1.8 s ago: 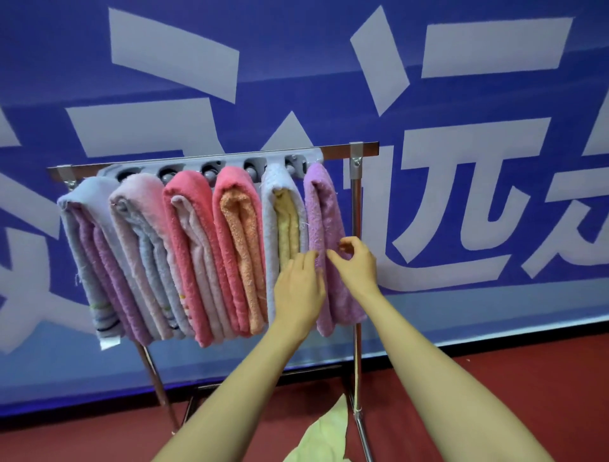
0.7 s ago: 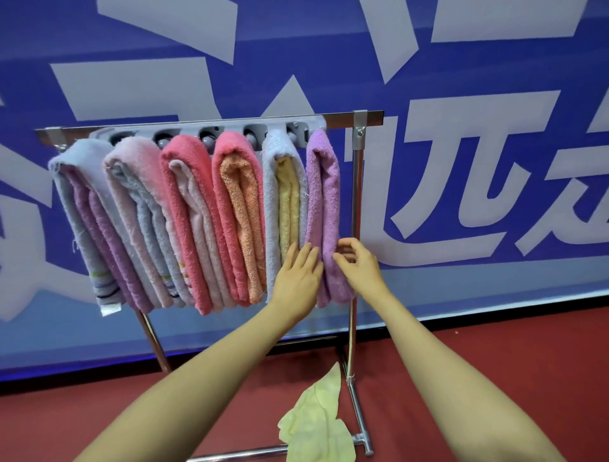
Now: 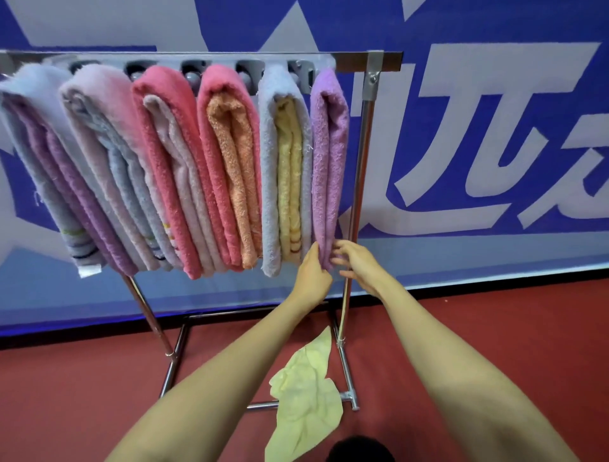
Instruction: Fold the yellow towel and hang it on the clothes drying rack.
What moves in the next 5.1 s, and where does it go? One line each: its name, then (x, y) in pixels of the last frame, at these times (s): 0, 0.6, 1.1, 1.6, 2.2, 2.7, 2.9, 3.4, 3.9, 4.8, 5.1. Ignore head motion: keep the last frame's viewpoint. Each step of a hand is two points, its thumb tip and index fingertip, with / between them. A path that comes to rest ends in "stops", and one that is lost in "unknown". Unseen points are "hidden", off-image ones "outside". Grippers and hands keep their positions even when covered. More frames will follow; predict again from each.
light purple towel: (328, 167) (328, 230) stops
pale yellow towel: (305, 395) (305, 395) (305, 395) (272, 366) (241, 366) (202, 414) (187, 415) (188, 371) (188, 357) (205, 356) (215, 358)
left hand: (322, 273)/(323, 242) (272, 374)/(270, 347) (261, 425)/(267, 400) (287, 417)/(291, 404) (261, 386)/(262, 379) (228, 361)/(227, 354) (269, 396)/(249, 390) (239, 342)/(240, 343) (238, 352)/(234, 351) (221, 353)/(225, 353) (198, 353)/(204, 349)
right hand: (339, 254)/(328, 247) (319, 359)/(313, 338) (322, 409)/(308, 393) (305, 416)/(308, 403) (297, 372)/(294, 369) (262, 343)/(262, 341) (251, 345)/(252, 344) (254, 370)/(243, 347) (247, 354)/(244, 349) (279, 314)/(277, 315) (298, 316)/(297, 317)

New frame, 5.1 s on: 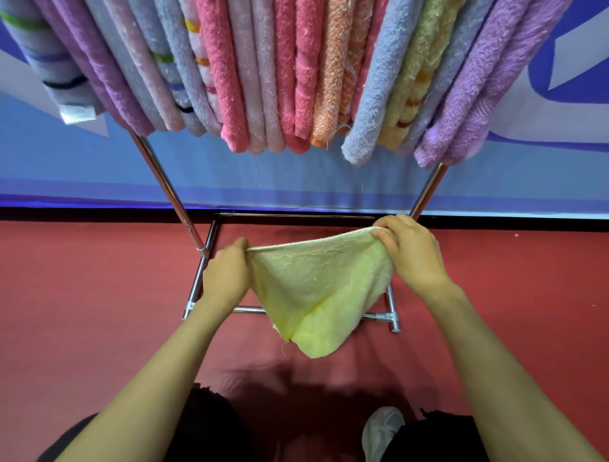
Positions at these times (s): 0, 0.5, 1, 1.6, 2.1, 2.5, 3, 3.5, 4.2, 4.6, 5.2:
pale yellow towel: (319, 288) (313, 283) (310, 288) (304, 296) (306, 298) (299, 290) (297, 293) (286, 283) (307, 275) (312, 279) (322, 252)
left hand: (238, 255)/(245, 251) (242, 229)/(249, 226) (271, 239)/(258, 232) (302, 247)/(285, 235) (315, 258)/(299, 237) (280, 236)/(273, 219) (272, 235)/(274, 221) (241, 223)/(242, 211) (255, 225)/(246, 219) (255, 240)/(272, 242) (106, 30)/outside
right hand: (376, 227)/(373, 229) (383, 231)/(383, 235) (355, 244)/(348, 243) (312, 257)/(316, 257) (310, 250)/(323, 251) (315, 276)/(314, 262) (294, 267)/(305, 263) (308, 286)/(313, 280) (352, 234)/(357, 227) (365, 234)/(368, 231) outside

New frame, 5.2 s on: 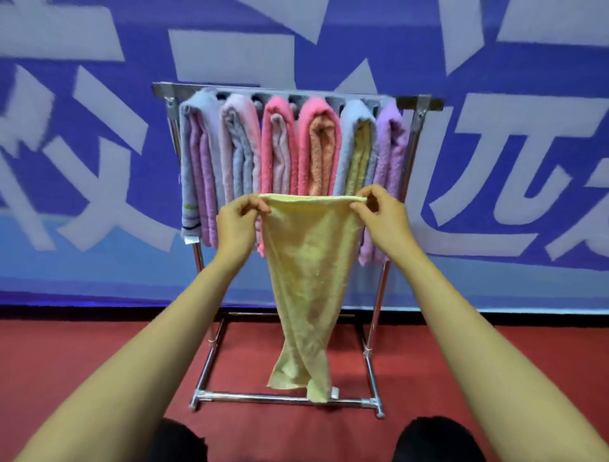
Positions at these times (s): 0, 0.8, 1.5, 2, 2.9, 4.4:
pale yellow towel: (307, 286) (302, 328) (285, 346) (293, 352) (294, 350) (303, 353)
left hand: (252, 222)/(268, 214) (259, 240)/(273, 235) (281, 296)/(264, 295) (294, 308)/(287, 302) (302, 312)/(297, 305) (295, 302)/(291, 289)
right hand: (352, 205)/(355, 204) (341, 229)/(344, 229) (304, 315)/(295, 307) (303, 306)/(302, 306) (306, 305)/(314, 295) (325, 293)/(322, 282)

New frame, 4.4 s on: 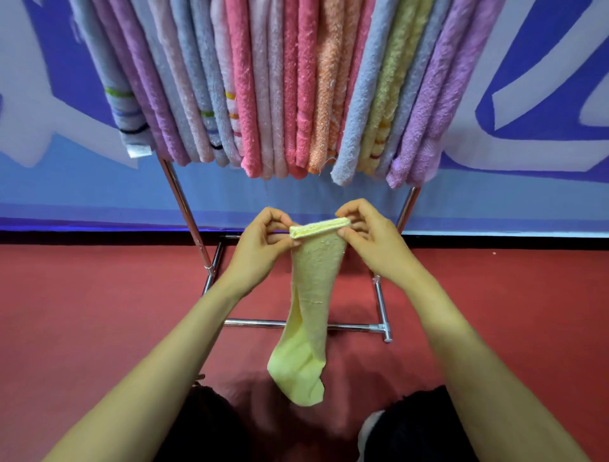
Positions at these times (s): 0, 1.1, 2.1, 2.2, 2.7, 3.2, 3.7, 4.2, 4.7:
pale yellow towel: (308, 314) (341, 256) (374, 251) (371, 251) (346, 228) (352, 217) (358, 192) (334, 186) (322, 232)
left hand: (297, 244)/(291, 228) outside (342, 87)/(337, 39) (337, 138)/(336, 90) (327, 147)/(313, 122) (353, 168)/(316, 121) (321, 201)/(314, 172) (335, 91)/(323, 55) (324, 43)/(307, 11)
right hand: (340, 231)/(337, 217) outside outside outside outside outside outside (453, 22)/(449, 23) (391, 91)/(381, 132)

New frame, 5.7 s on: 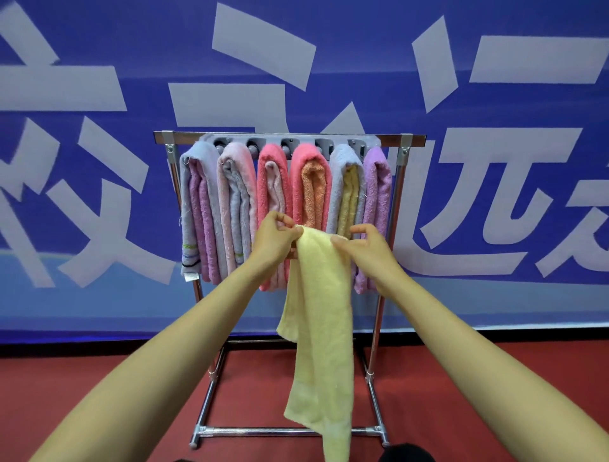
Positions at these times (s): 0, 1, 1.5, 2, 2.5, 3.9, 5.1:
pale yellow towel: (322, 324) (318, 321) (302, 310) (313, 322) (304, 311) (316, 311) (325, 305)
left hand: (299, 228)/(292, 223) (318, 233)/(313, 222) (296, 234)/(301, 225) (307, 248)/(306, 233) (299, 234)/(287, 221) (312, 232)/(303, 205) (325, 229)/(309, 208)
right hand: (335, 236)/(347, 228) (335, 227)/(342, 227) (303, 239)/(309, 245) (317, 234)/(323, 238) (339, 236)/(337, 241) (336, 226)/(349, 221) (345, 233)/(360, 220)

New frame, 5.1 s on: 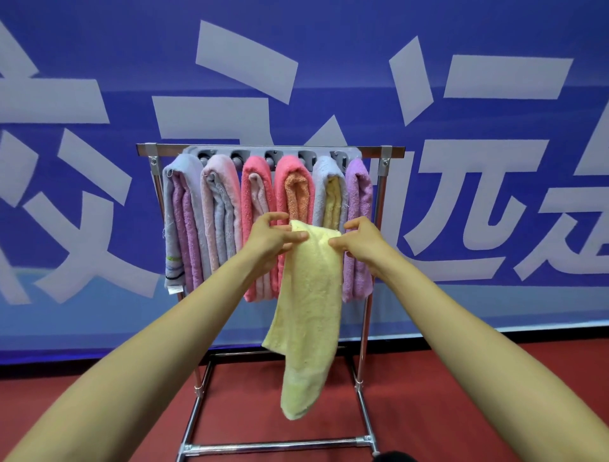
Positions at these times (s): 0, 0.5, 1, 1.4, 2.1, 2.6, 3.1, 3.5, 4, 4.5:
pale yellow towel: (309, 314) (304, 311) (329, 313) (297, 299) (303, 313) (312, 304) (382, 292) (400, 268) (368, 234) (343, 226)
left hand: (308, 239)/(292, 218) (297, 230)/(297, 241) (304, 241)/(290, 223) (280, 235)/(286, 207) (299, 231)/(300, 212) (337, 228)/(335, 216) (382, 208)/(384, 195) (389, 214)/(393, 205) (370, 149)/(368, 142) (345, 158)/(343, 161)
right hand: (328, 243)/(342, 229) (320, 231)/(327, 218) (333, 222)/(339, 212) (323, 235)/(319, 224) (303, 233)/(306, 234) (344, 223)/(346, 238) (389, 208)/(381, 201) (401, 201)/(394, 191) (384, 144)/(381, 142) (358, 156)/(360, 154)

